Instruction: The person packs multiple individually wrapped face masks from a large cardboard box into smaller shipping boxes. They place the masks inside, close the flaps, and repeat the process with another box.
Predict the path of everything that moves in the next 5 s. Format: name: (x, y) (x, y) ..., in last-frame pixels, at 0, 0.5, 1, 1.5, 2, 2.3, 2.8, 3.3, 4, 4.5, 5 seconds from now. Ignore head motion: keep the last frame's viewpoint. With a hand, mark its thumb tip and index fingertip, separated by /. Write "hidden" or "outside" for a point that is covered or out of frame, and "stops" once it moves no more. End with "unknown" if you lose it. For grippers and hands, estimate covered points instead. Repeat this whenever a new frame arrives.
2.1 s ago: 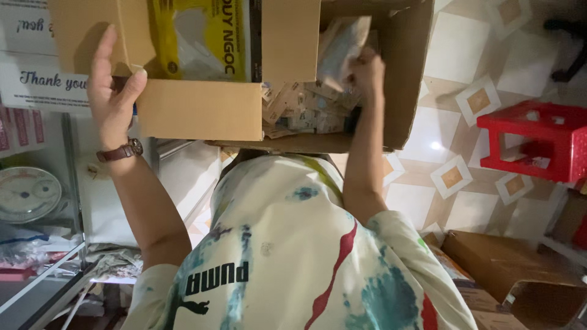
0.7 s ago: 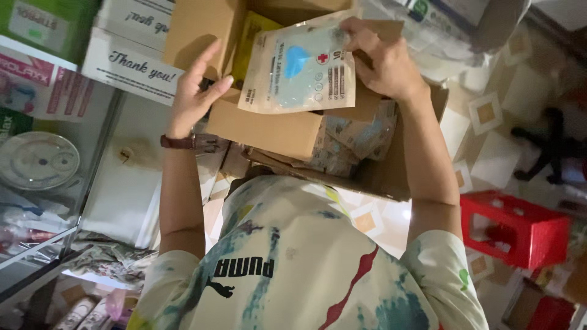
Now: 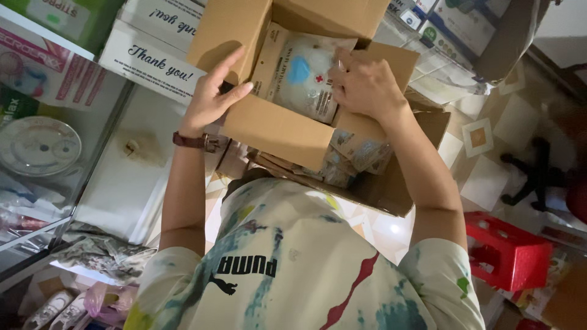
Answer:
beige face mask packet with blue heart: hidden hidden hidden (363, 131) (355, 123) (356, 123) (395, 113) (507, 74) (294, 73) (296, 74) (306, 70)
left hand: (249, 86)/(240, 50) (247, 83)/(238, 46) (250, 84)/(242, 46) (240, 78)/(229, 45) (238, 73)/(226, 41) (237, 76)/(228, 40) (245, 78)/(235, 42) (245, 85)/(236, 48) (242, 83)/(235, 48) stops
right hand: (339, 80)/(335, 72) (337, 92)/(342, 99) (335, 87)/(328, 78) (395, 117)/(388, 116) (360, 132)/(355, 134) (355, 137)/(353, 140) (394, 129)/(392, 128) (483, 114)/(478, 115) (348, 66)/(324, 63) (348, 71)/(331, 63) (393, 180)/(380, 165)

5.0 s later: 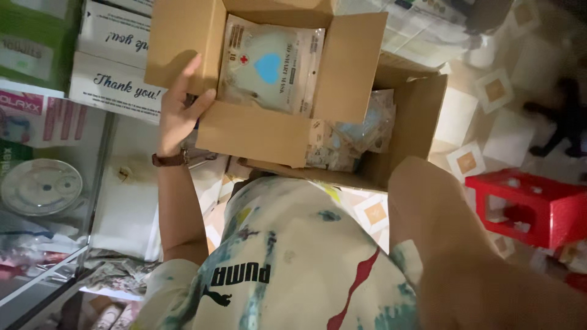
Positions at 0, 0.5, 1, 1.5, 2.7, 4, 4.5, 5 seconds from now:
beige face mask packet with blue heart: (361, 124) (361, 124) (361, 124) (361, 124) (347, 114) (382, 15) (267, 58) (271, 73)
right hand: (373, 168)/(356, 154) (407, 184)/(393, 168) (413, 165)/(398, 150) (401, 86)/(393, 88) (352, 129)/(350, 129) (373, 73)/(385, 67) (321, 65)/(310, 54) (316, 74)/(305, 67)

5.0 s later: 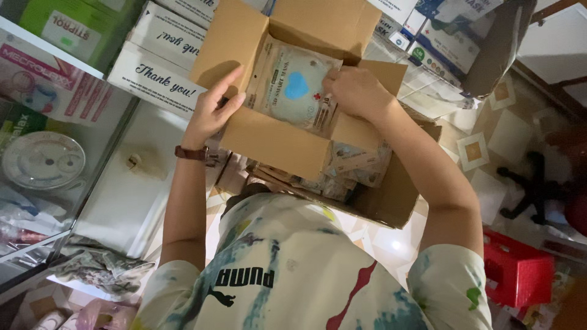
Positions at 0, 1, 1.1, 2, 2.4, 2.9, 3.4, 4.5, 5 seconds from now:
beige face mask packet with blue heart: hidden (379, 134) (379, 134) (364, 136) (383, 139) (455, 80) (295, 79) (281, 75) (281, 75)
left hand: (243, 96)/(239, 68) (242, 90)/(236, 61) (241, 89)/(235, 61) (236, 86)/(231, 60) (241, 94)/(235, 67) (234, 93)/(231, 67) (236, 92)/(232, 64) (234, 90)/(230, 64) (228, 86)/(221, 63)
right hand: (337, 94)/(328, 86) (412, 106)/(409, 99) (386, 125)/(383, 122) (365, 144)/(363, 148) (393, 145)/(392, 143) (451, 124)/(450, 127) (340, 80)/(321, 66) (427, 98)/(425, 87) (376, 144)/(374, 143)

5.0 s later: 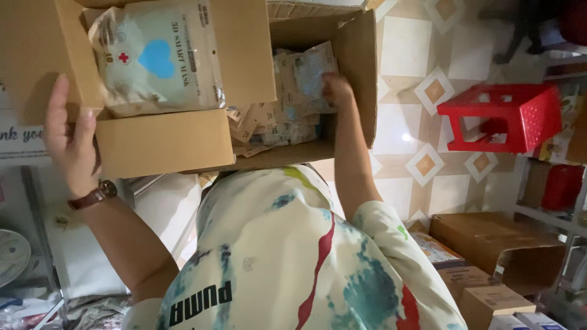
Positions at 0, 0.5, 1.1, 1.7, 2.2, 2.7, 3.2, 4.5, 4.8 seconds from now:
beige face mask packet with blue heart: (310, 73) (308, 74) (303, 69) (342, 66) outside (144, 106) (150, 73) (163, 69) (162, 58)
left hand: (89, 111)/(64, 85) (85, 110)/(62, 86) (86, 110)/(64, 86) (98, 114)/(76, 84) (98, 116)/(72, 86) (102, 119)/(77, 87) (100, 121)/(78, 91) (104, 118)/(86, 87) (104, 115)/(82, 83)
right hand: (324, 77)/(322, 77) (323, 88)/(321, 88) (327, 78)/(320, 75) (361, 98)/(352, 77) (377, 93)/(385, 36) (235, 52)/(247, 55) (197, 20)/(173, 18) (201, 106)/(161, 88) (231, 68)/(216, 47)

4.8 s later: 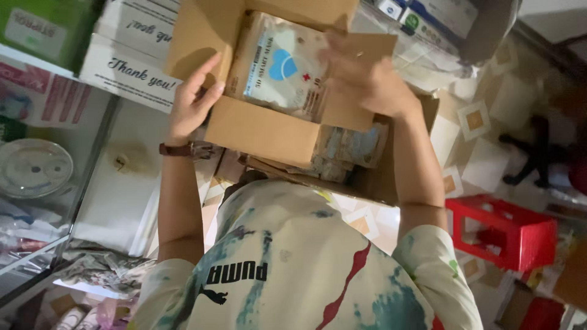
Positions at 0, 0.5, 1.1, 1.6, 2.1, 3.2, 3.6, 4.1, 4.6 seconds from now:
beige face mask packet with blue heart: (360, 144) (360, 144) (352, 131) (350, 131) (345, 136) (419, 52) (300, 75) (269, 66) (273, 65)
left hand: (222, 85)/(217, 56) (216, 81)/(209, 54) (211, 77)/(201, 53) (210, 77)/(200, 53) (212, 78)/(202, 52) (214, 84)/(207, 55) (209, 85)/(204, 55) (212, 85)/(206, 55) (213, 87)/(209, 57)
right hand: (336, 85)/(331, 67) (408, 110)/(403, 97) (364, 134)/(372, 125) (365, 133)/(374, 125) (358, 142)/(361, 144) (469, 105)/(471, 105) (349, 89)/(343, 88) (311, 62)/(303, 65) (324, 86)/(314, 80)

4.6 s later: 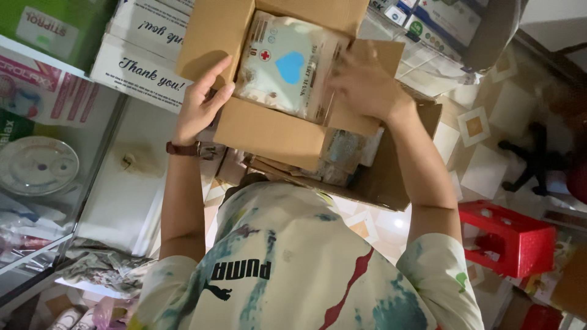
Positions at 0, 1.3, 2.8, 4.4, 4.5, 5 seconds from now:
beige face mask packet with blue heart: (289, 68) (287, 82) (287, 82) (287, 82) (287, 82) hidden
beige face mask packet with blue heart: (343, 149) (339, 140) (379, 114) (302, 45) (303, 52) (299, 67)
left hand: (232, 87)/(229, 58) (217, 84)/(209, 60) (214, 81)/(207, 56) (238, 85)/(236, 58) stops
right hand: (338, 89)/(328, 83) (340, 151)/(340, 148) (380, 112)/(381, 105) outside outside (308, 21)/(312, 2)

